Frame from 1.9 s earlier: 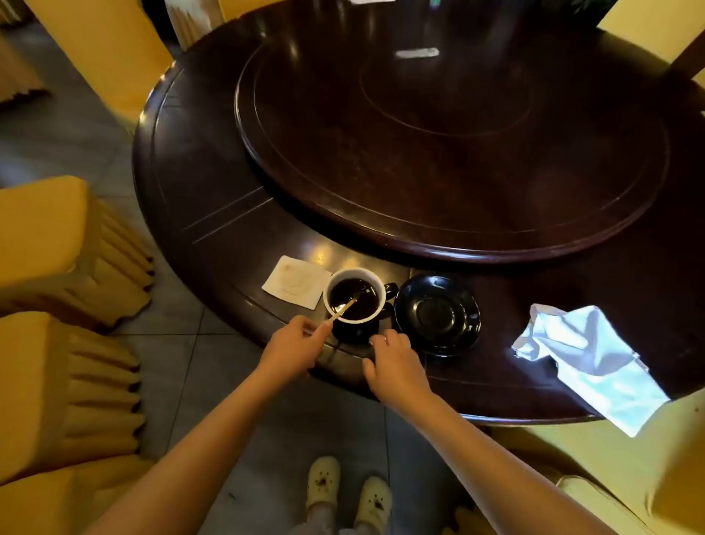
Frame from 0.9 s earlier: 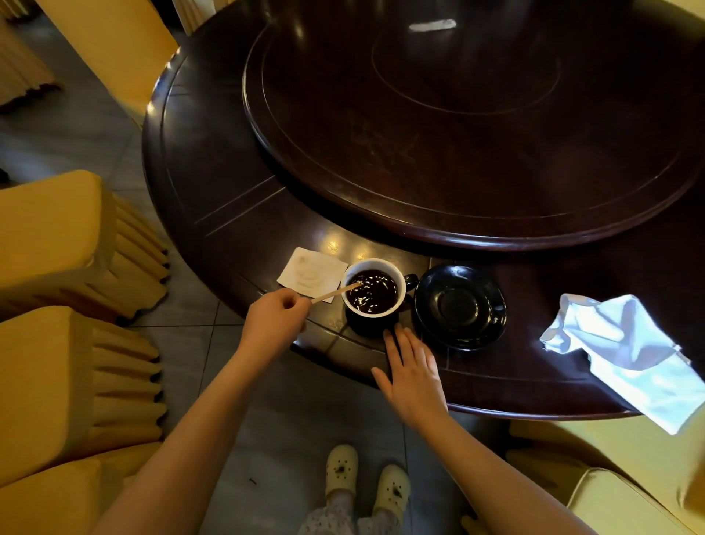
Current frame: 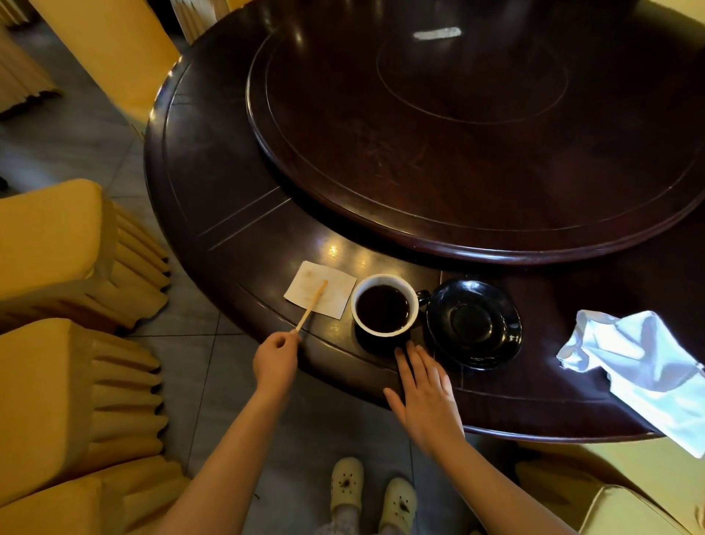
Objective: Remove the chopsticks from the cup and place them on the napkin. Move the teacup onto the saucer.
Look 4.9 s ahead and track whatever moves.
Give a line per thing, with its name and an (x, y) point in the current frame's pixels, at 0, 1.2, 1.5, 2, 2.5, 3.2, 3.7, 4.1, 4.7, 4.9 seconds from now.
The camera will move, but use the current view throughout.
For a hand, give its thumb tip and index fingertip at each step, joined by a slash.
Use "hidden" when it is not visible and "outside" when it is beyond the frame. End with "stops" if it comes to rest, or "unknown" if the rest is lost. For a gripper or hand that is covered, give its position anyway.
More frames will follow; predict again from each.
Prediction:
black teacup with white interior: (384, 310) (384, 310) (384, 310) (384, 312) (381, 314) (437, 297) (479, 308) (476, 313) stops
left hand: (293, 332)/(304, 342) (363, 357)/(345, 327) stops
right hand: (390, 377)/(406, 361) (397, 378)/(399, 360) (431, 306)/(431, 286) (419, 312)/(420, 303) (420, 315)/(416, 309) (473, 317)/(471, 313) (515, 329)/(513, 325) (513, 335)/(510, 331) (515, 332)/(509, 325) (519, 330)/(514, 323)

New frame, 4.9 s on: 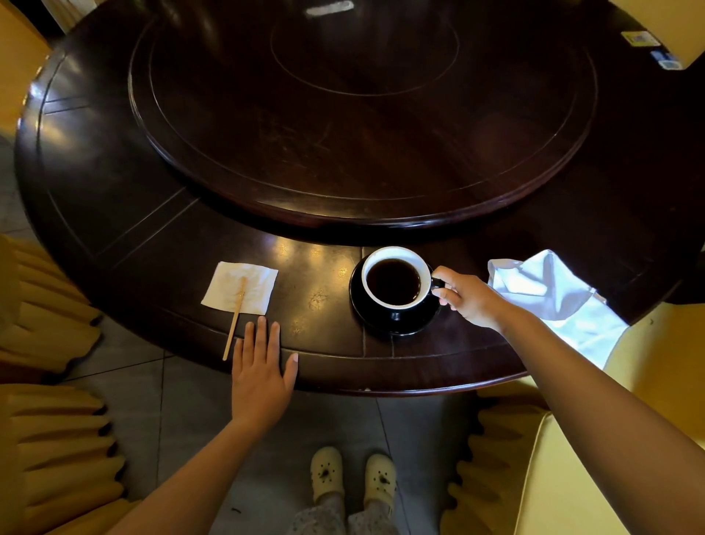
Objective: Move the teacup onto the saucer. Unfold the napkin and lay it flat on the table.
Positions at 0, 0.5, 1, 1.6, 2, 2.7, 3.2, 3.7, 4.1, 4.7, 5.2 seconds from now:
white cloth napkin: (560, 302) (560, 302) (560, 302) (560, 302) (538, 301) (532, 307) (580, 248) (622, 131) (613, 128) (636, 100) (612, 147)
left hand: (293, 351)/(273, 325) (294, 356)/(273, 326) (295, 355)/(274, 329) (390, 374)/(390, 362) (510, 325)/(503, 312) (529, 284)/(519, 280) (596, 151)/(572, 167) (624, 58)/(607, 43) (558, 78)/(556, 73) outside outside
right hand: (435, 290)/(431, 284) (439, 291)/(434, 286) (437, 293)/(435, 286) (506, 301)/(503, 287) (555, 312)/(554, 285) (560, 300)/(548, 292) (642, 165)/(664, 188) outside outside outside outside

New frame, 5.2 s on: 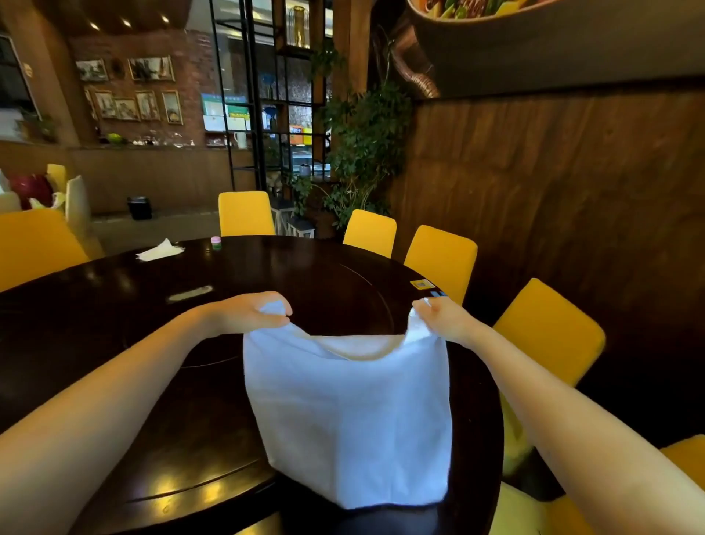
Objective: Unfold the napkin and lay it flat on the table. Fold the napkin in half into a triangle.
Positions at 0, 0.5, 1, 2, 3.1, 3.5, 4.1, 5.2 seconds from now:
white cloth napkin: (352, 414) (328, 354) (344, 289) (386, 505) (375, 496) (361, 480) (326, 445) (347, 430)
left hand: (290, 318)/(294, 318) (221, 270)/(224, 276) (238, 250)/(241, 250) outside outside/(384, 518) (353, 434)/(357, 438) (291, 407)/(288, 405) (346, 406)/(329, 391)
right hand: (416, 297)/(417, 321) (409, 266)/(410, 279) (446, 243)/(437, 256) outside (426, 463)/(423, 461) (355, 394)/(354, 398) (290, 376)/(291, 382) (390, 425)/(392, 404)

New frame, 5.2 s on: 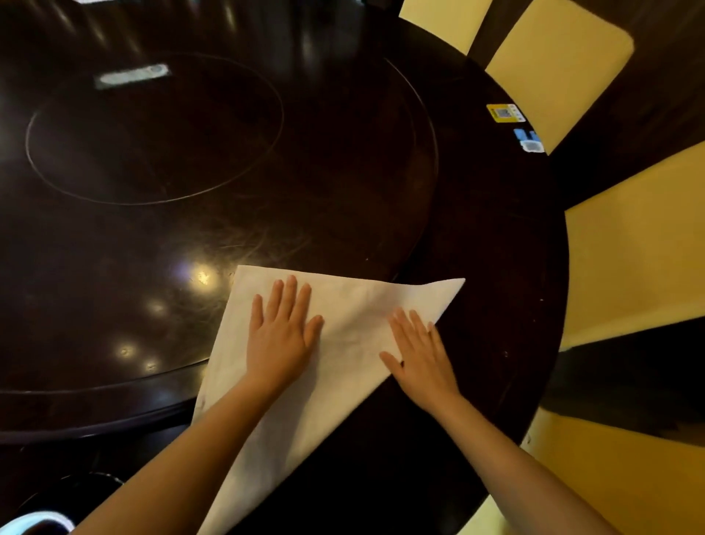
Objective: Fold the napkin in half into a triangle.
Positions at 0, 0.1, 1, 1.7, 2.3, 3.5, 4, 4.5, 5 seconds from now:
white cloth napkin: (314, 353) (314, 356) (305, 365) (328, 450) (319, 508) (347, 481) (351, 473) (352, 471) (349, 467)
left hand: (320, 316)/(305, 281) (321, 318)/(304, 282) (277, 510)/(292, 447) outside outside (306, 513)/(304, 461) (309, 507)/(292, 440) stops
right hand: (384, 350)/(398, 311) (411, 335)/(426, 301) (394, 387)/(389, 389) outside/(344, 499) outside (348, 533)/(357, 512) (390, 481)/(406, 429) (314, 471)/(319, 415) (365, 416)/(383, 377)

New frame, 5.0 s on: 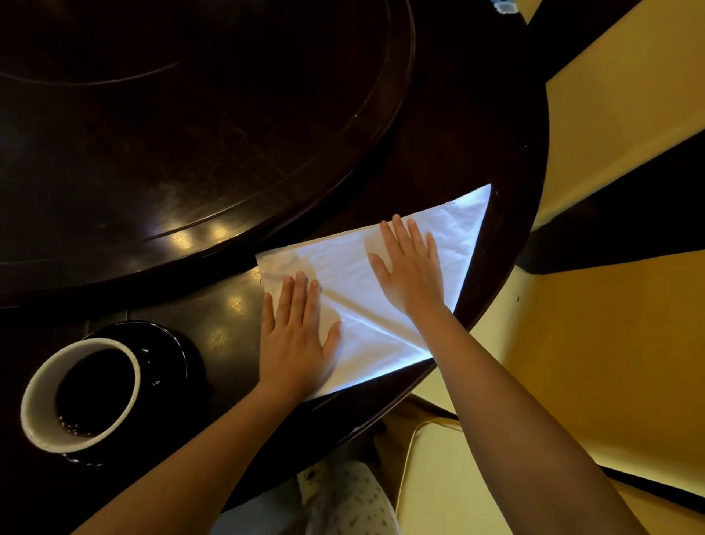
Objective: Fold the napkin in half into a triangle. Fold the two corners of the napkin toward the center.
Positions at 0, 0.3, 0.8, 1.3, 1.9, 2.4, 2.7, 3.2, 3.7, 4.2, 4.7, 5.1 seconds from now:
white cloth napkin: (367, 296) (365, 296) (367, 296) (377, 290) (376, 287) (351, 320) (349, 324) (348, 319) (344, 313) (347, 314) (350, 317) (355, 320)
left hand: (339, 322)/(313, 278) (339, 323)/(313, 279) (339, 320)/(311, 280) (362, 317)/(331, 298) (425, 375)/(423, 362) (423, 393)/(418, 391) (337, 350)/(328, 336) (286, 280)/(281, 286) (293, 278)/(274, 268) (330, 290)/(313, 281) (320, 284)/(293, 275) (317, 267)/(310, 257)
right hand: (375, 254)/(387, 221) (376, 255)/(387, 222) (412, 227)/(420, 198) (474, 220)/(493, 206) (468, 202)/(467, 210) (323, 246)/(341, 249) (334, 281)/(335, 278) (381, 336)/(391, 338) (372, 325)/(379, 334) (417, 377)/(430, 379) (422, 376)/(423, 396) (418, 400)/(433, 413)

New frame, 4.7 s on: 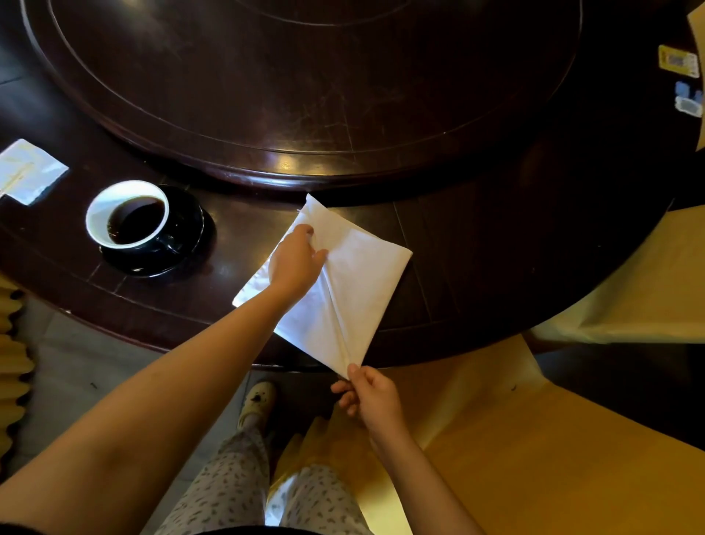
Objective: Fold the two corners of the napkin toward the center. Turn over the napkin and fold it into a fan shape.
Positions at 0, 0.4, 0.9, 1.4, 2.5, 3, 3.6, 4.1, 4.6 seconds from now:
white cloth napkin: (328, 285) (329, 289) (331, 294) (333, 291) (331, 302) (329, 301) (331, 285) (340, 254) (355, 219)
left hand: (325, 247)/(311, 229) (330, 234)/(331, 224) (307, 230)/(303, 229) (314, 213)/(313, 215) (334, 328)/(338, 286) (254, 297)/(242, 288) (239, 262)/(239, 258) (256, 244)/(263, 195) (241, 210)/(254, 199)
right hand: (350, 365)/(339, 379) (333, 379)/(337, 396) (333, 384)/(331, 399) (326, 388)/(325, 394) (362, 311)/(367, 269) (404, 291)/(407, 288) (421, 264)/(420, 258) (427, 260)/(419, 238) (465, 231)/(458, 218)

